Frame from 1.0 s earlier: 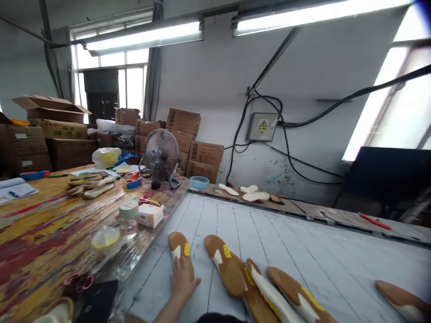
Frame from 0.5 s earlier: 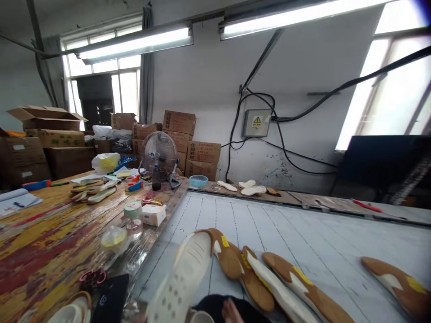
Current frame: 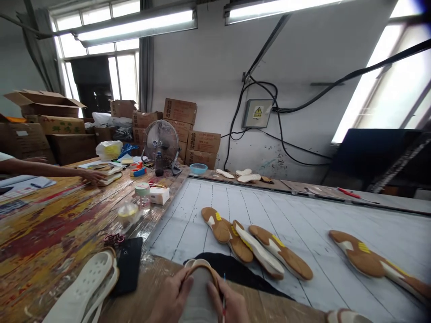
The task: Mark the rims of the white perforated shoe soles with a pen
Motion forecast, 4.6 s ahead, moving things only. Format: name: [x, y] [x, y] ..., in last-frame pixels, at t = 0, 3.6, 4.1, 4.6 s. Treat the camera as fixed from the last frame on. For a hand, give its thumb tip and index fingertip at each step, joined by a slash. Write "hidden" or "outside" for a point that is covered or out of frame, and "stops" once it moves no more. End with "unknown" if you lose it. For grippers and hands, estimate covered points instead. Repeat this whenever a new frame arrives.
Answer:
right hand: [208, 285]/[203, 274] outside outside outside

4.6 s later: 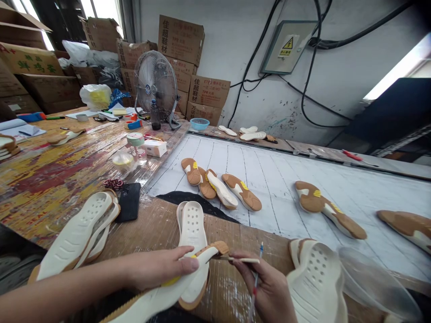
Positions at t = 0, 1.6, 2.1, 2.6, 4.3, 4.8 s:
white and brown shoe sole: hidden hidden hidden [185, 278] [181, 290] [193, 271]
thin pen with blue tip: [255, 285] [367, 267] [430, 305] [288, 283] [284, 290] [342, 303]
thin wooden brush: [241, 260] hidden [382, 257] [261, 254] [261, 254] [330, 264]
right hand: [235, 260]/[231, 260] [362, 243]/[365, 248] [373, 249]/[366, 254] [261, 253]/[258, 254] [258, 250]/[256, 257] [327, 265]/[324, 259]

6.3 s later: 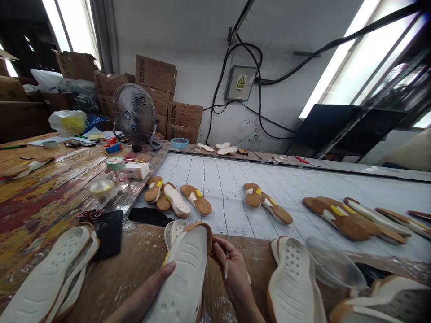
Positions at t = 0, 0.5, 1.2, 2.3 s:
white and brown shoe sole: [182, 278] [180, 273] [188, 280] [182, 269]
thin pen with blue tip: [227, 266] [226, 288] [229, 282] [246, 281]
left hand: [176, 257]/[193, 284] [170, 255]/[190, 262] [180, 245]/[185, 236] [149, 279]/[156, 264]
right hand: [213, 242]/[210, 239] [205, 254]/[196, 246] [208, 251]/[205, 249] [227, 263]/[230, 239]

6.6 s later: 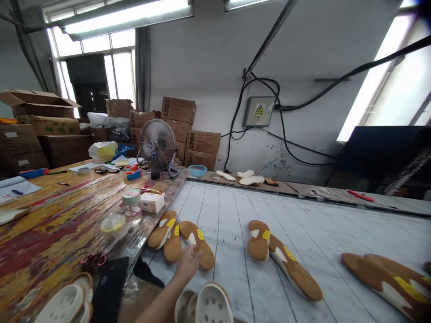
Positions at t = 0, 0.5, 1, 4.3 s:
white and brown shoe sole: [197, 244] [189, 229] outside outside
left hand: [204, 250]/[202, 248] [192, 224]/[195, 221] outside/[187, 317] unknown

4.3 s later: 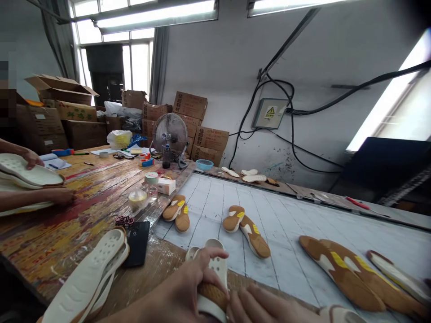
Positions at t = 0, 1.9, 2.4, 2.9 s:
white and brown shoe sole: [211, 301] outside [192, 305] [203, 290]
left hand: outside/[227, 258] outside/[198, 268] [207, 291]/[197, 244] [205, 270]/[197, 255]

